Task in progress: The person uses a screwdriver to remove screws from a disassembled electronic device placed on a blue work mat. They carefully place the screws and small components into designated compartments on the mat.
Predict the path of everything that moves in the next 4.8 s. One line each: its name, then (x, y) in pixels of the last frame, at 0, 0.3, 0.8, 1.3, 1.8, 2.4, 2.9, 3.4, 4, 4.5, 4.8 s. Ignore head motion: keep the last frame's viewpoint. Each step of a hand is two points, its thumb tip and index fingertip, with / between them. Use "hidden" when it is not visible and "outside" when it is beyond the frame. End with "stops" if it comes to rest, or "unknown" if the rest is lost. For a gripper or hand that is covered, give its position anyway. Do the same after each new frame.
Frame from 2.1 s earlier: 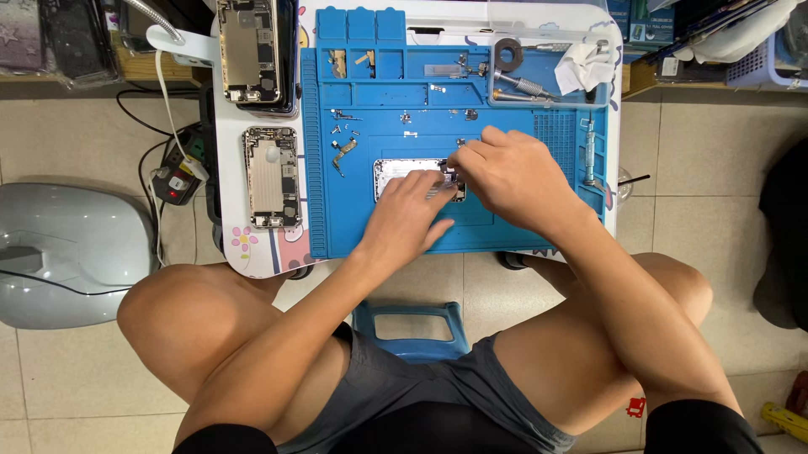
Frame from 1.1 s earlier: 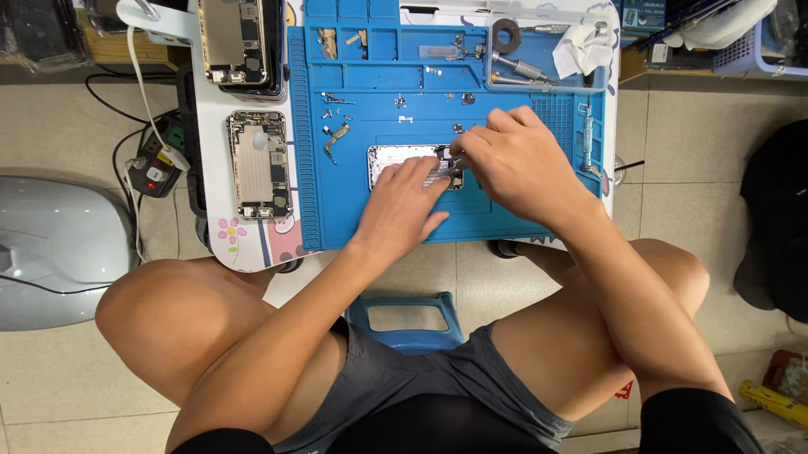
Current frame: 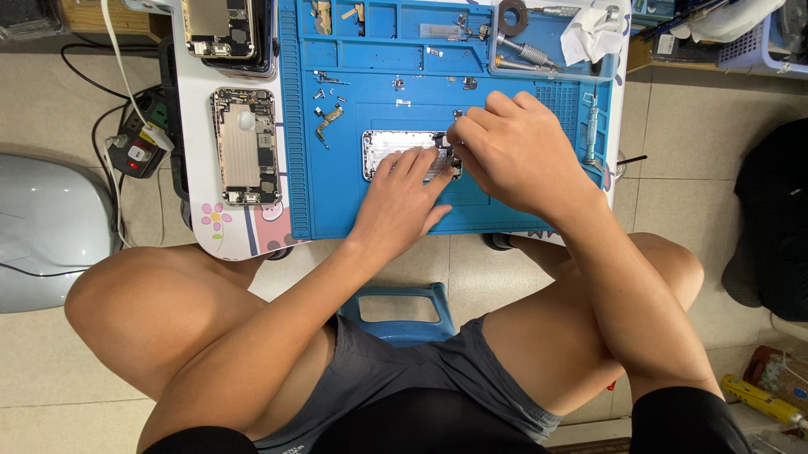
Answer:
silver precision screwdriver: hidden hidden (453, 143) hidden hidden (457, 149) hidden hidden hidden (517, 186) (522, 198)
right hand: (457, 142)/(464, 141) (451, 142)/(463, 139) (461, 139)/(464, 138) (459, 129)/(464, 136) (458, 131)/(466, 132) (459, 129)/(471, 141) (459, 136)/(473, 147) (456, 137)/(469, 149) (455, 132)/(457, 131) (537, 161)/(519, 150) (532, 180)/(523, 168)

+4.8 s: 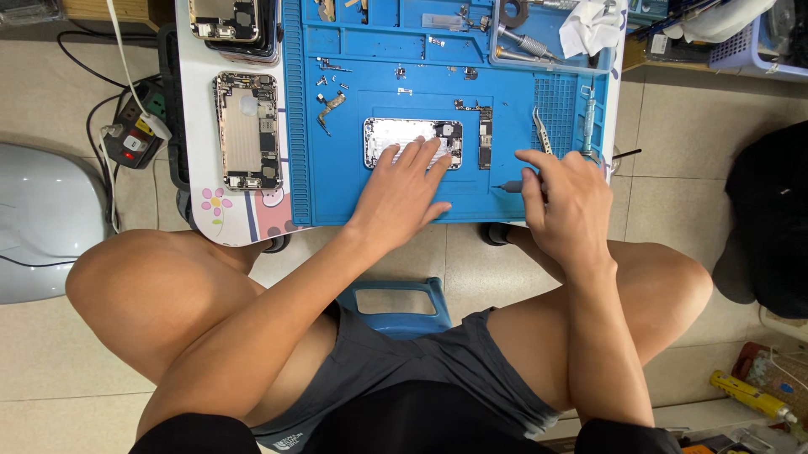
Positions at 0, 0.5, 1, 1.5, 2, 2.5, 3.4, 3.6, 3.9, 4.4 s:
silver precision screwdriver: (520, 187) (534, 182) (533, 181) (524, 179) (533, 177) (533, 174) (546, 180) (541, 178) (542, 175) (606, 171)
left hand: (446, 204)/(448, 159) (441, 200)/(449, 164) (446, 193)/(446, 158) (449, 186)/(450, 155) (376, 161)/(376, 161) (378, 187)/(374, 188) (459, 169)/(469, 172) (462, 164)/(472, 169) (464, 160)/(472, 165) (470, 167)/(478, 176)
right hand: (531, 168)/(522, 157) (509, 172)/(511, 172) (503, 181)/(503, 181) (498, 180)/(501, 180) (504, 178)/(510, 178) (504, 177)/(509, 178) (511, 171)/(511, 165) (501, 169)/(507, 162) (498, 164)/(506, 158) (583, 163)/(567, 154)

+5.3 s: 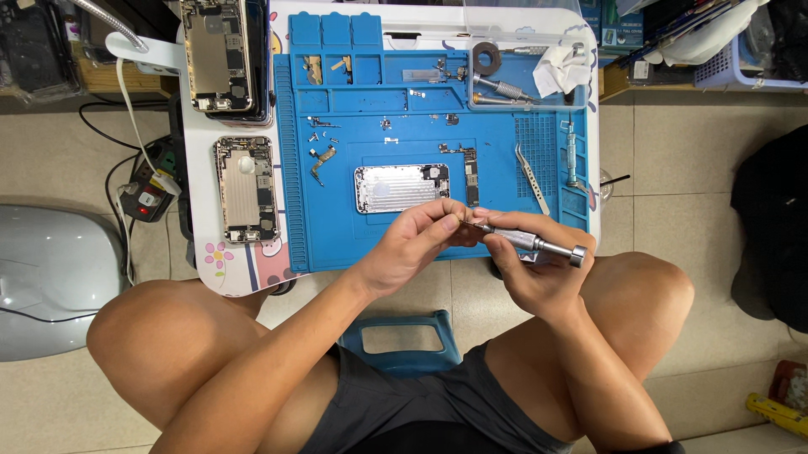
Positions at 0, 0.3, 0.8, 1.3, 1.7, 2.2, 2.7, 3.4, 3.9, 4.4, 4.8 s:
silver precision screwdriver: (533, 242) (531, 235) (528, 228) (527, 224) (526, 214) (525, 207) (526, 200) (525, 203) (517, 204) (514, 208) (512, 210)
left hand: (457, 217)/(465, 223) (456, 213)/(465, 217) (454, 208)/(467, 211) (448, 202)/(460, 207) (438, 193)/(467, 194) (439, 197)/(467, 193) (437, 191)/(460, 186) (424, 202)/(427, 190) (437, 189)/(445, 158) (422, 193)/(427, 182) (420, 222)/(411, 231)
right hand: (481, 230)/(489, 222) (477, 222)/(485, 213) (476, 216)/(482, 209) (478, 214)/(484, 207) (488, 206)/(491, 200) (488, 197)/(489, 193) (488, 191)/(486, 187) (495, 192)/(490, 192) (491, 194)/(484, 195) (484, 200)/(482, 199) (479, 202)/(478, 201)

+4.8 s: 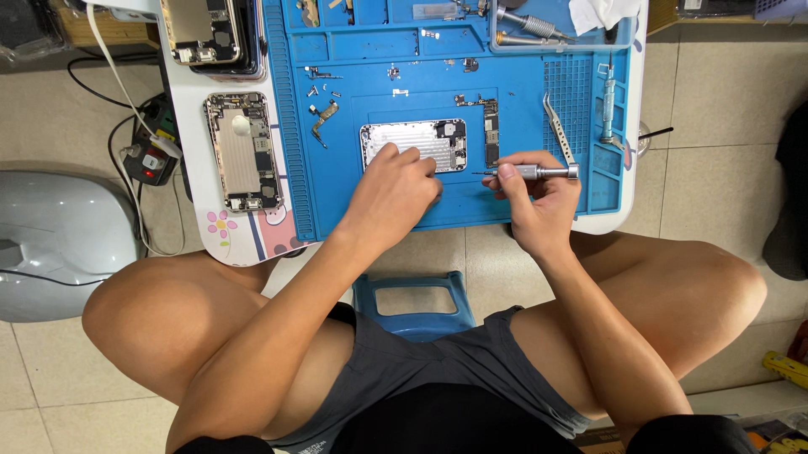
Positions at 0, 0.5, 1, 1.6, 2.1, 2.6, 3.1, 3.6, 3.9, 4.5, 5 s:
silver precision screwdriver: (538, 172) (547, 152) outside (578, 6) hidden hidden hidden hidden hidden hidden hidden
light blue precision screwdriver: (609, 105) (609, 105) (609, 105) (614, 98) (619, 92) (606, 104) (663, 142) (634, 132) (620, 149) (574, 134) (555, 141)
left hand: (435, 184)/(425, 194) (438, 196)/(441, 210) (438, 195)/(438, 205) (454, 161)/(449, 173) (465, 142)/(476, 160) (461, 142)/(475, 146) (471, 163)/(478, 171) (480, 162)/(488, 164) (477, 148)/(488, 152) (454, 130)/(472, 130) (460, 133)/(474, 130)
right hand: (501, 163)/(499, 162) (508, 145)/(505, 146) outside (567, 13)/outside (593, 117)/(603, 109) (598, 140)/(604, 113) (651, 131)/(644, 128) (603, 135)/(600, 136) (611, 131)/(569, 143) (518, 119)/(518, 127) (502, 126)/(510, 128)

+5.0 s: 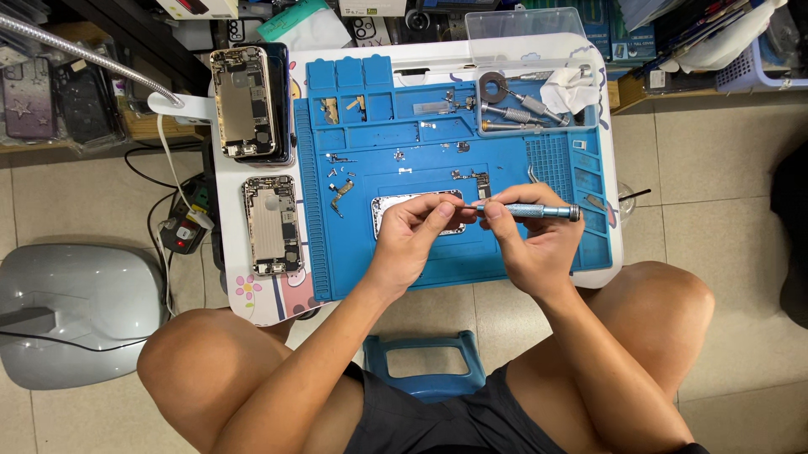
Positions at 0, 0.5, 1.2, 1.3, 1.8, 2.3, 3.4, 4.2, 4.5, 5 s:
light blue precision screwdriver: (530, 211) (531, 210) (533, 209) (532, 208) (544, 207) (509, 231) (495, 231) (486, 233) stops
left hand: (453, 205)/(466, 202) (456, 205)/(468, 201) (458, 208)/(471, 196) (458, 211)/(468, 197) (447, 233)/(453, 221) (452, 231)/(451, 224) (455, 227)/(455, 202) (455, 226)/(456, 205) (455, 226)/(452, 213) (457, 226)/(453, 220)
right hand: (487, 199)/(494, 200) (491, 200)/(496, 202) (490, 199)/(498, 201) (490, 198)/(498, 201) (502, 198)/(510, 202) (474, 227)/(481, 231) (467, 228)/(467, 230) stops

